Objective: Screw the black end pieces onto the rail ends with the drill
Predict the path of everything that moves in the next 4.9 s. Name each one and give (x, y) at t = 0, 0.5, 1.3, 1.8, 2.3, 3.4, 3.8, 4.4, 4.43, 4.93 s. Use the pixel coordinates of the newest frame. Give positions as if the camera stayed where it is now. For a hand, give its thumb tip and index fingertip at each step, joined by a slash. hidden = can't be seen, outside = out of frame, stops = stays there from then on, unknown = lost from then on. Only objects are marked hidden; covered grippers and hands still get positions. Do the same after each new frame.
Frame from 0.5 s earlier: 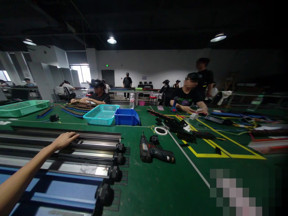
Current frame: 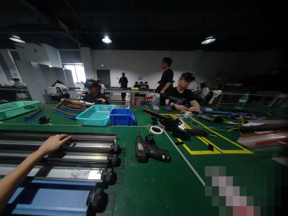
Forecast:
black plastic end piece: (150, 139) (150, 139) (151, 131) (150, 132) (158, 121) (125, 141) (119, 140) stops

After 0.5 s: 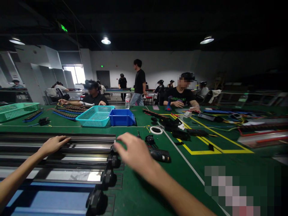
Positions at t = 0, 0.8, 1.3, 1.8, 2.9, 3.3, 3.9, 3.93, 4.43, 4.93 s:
black plastic end piece: (150, 140) (151, 131) (150, 132) (157, 121) (124, 141) (119, 141) stops
right hand: (119, 145)/(118, 141) (151, 135)/(150, 129) (150, 135)/(151, 130) (156, 119)/(158, 116) (126, 144)/(125, 135) (119, 145)/(120, 139) (118, 144)/(116, 138) (118, 144)/(116, 138) (119, 144)/(118, 139) (119, 143)/(119, 138)

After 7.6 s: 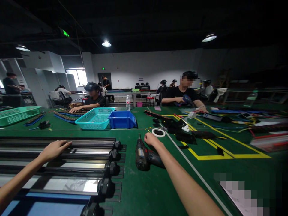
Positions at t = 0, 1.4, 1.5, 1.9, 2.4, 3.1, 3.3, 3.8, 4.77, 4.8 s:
black cordless drill: (148, 157) (148, 157) (148, 157) (148, 157) (144, 156) (142, 132) (145, 130) (144, 131) (144, 133) (143, 133)
right hand: (146, 140)/(145, 141) (140, 131)/(140, 131) (141, 128)/(141, 127) (149, 149)/(145, 137) (150, 163)/(144, 145) (141, 134)/(139, 135) (144, 133)/(142, 136) (146, 139)/(144, 143) (145, 141)/(143, 145) (145, 141)/(143, 145)

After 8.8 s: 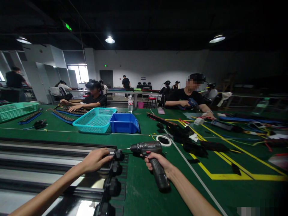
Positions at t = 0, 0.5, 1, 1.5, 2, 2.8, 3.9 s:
black cordless drill: (152, 157) (151, 157) (154, 158) (160, 154) (147, 167) (151, 170) (151, 170)
left hand: (112, 157)/(109, 159) (112, 157)/(110, 159) (112, 158)/(109, 159) (104, 157)/(103, 157) (103, 159)/(103, 156) stops
right hand: (148, 156)/(147, 159) (149, 157)/(144, 157) (152, 158)/(146, 158) (155, 162)/(154, 156) (155, 171)/(146, 155) (161, 169)/(152, 153) (146, 140)/(144, 139)

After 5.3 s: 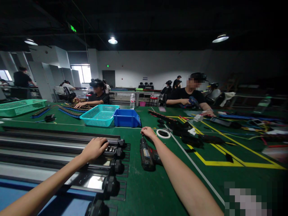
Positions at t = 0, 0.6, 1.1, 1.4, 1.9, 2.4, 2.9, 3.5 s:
black cordless drill: (150, 157) (150, 157) (149, 156) (149, 155) (148, 135) (156, 145) (159, 154) (156, 154)
right hand: (141, 132)/(142, 131) (146, 122)/(146, 121) (157, 170)/(147, 144) (156, 168)/(147, 143) (149, 139)/(149, 125) (155, 140)/(152, 142) (158, 151)/(155, 157) (154, 152)/(150, 157)

